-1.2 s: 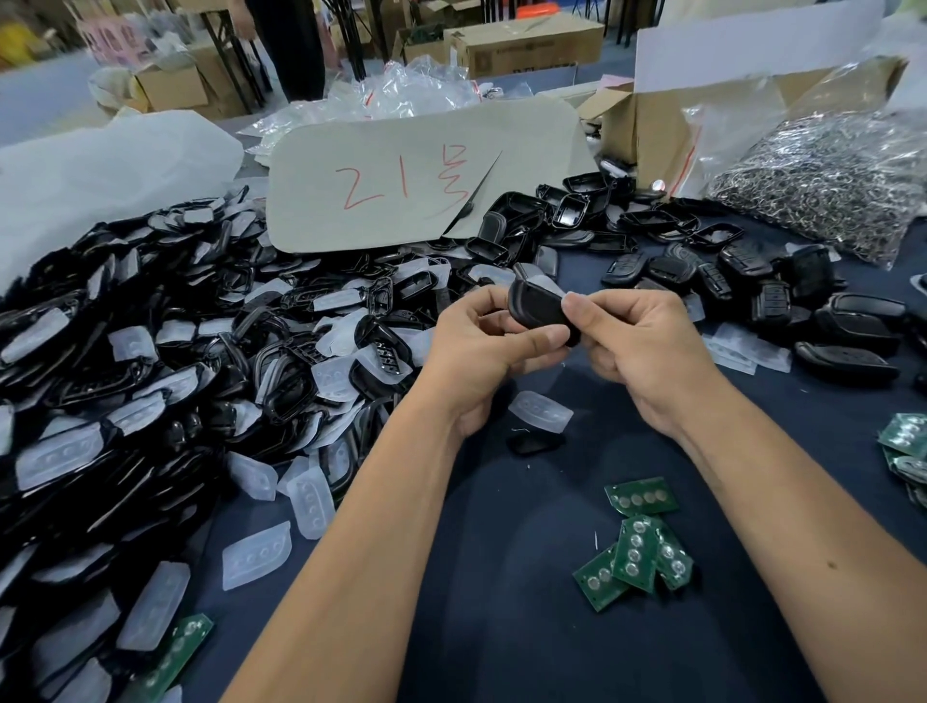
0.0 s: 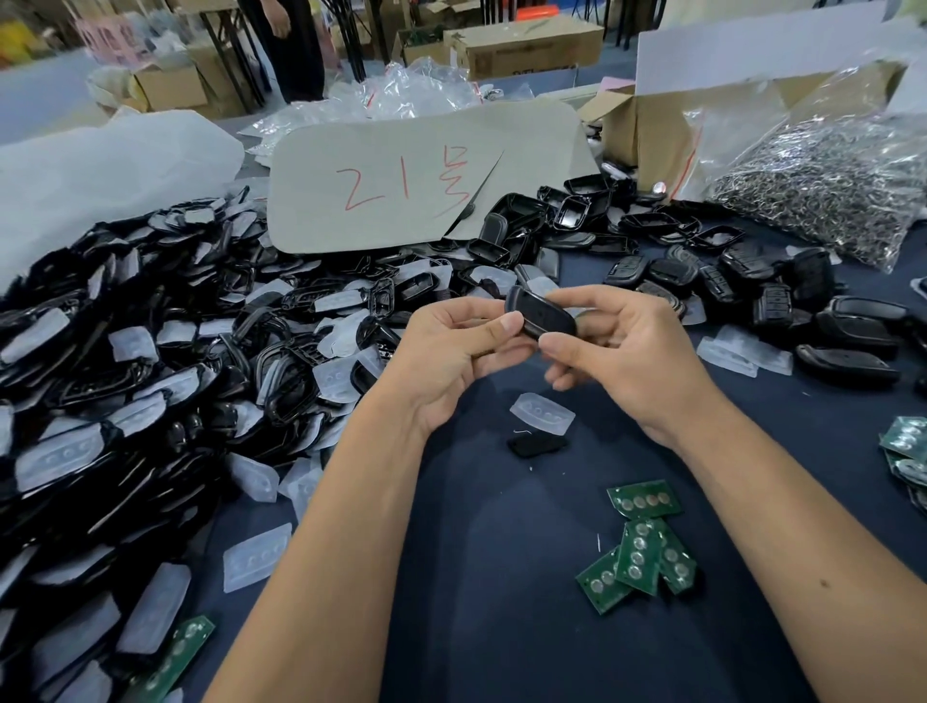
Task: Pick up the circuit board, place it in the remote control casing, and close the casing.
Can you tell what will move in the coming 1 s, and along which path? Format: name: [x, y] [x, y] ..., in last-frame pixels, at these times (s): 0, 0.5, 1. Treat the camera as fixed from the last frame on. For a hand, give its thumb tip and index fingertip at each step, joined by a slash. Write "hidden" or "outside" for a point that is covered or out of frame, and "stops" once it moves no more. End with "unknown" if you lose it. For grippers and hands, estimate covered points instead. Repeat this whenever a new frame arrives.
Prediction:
black remote control casing: [540, 315] [543, 312] [746, 253]
left hand: [516, 323]/[522, 317] [513, 319]/[524, 312] [698, 241]/[716, 237]
right hand: [542, 342]/[545, 301] [539, 353]/[547, 293] [713, 266]/[771, 254]

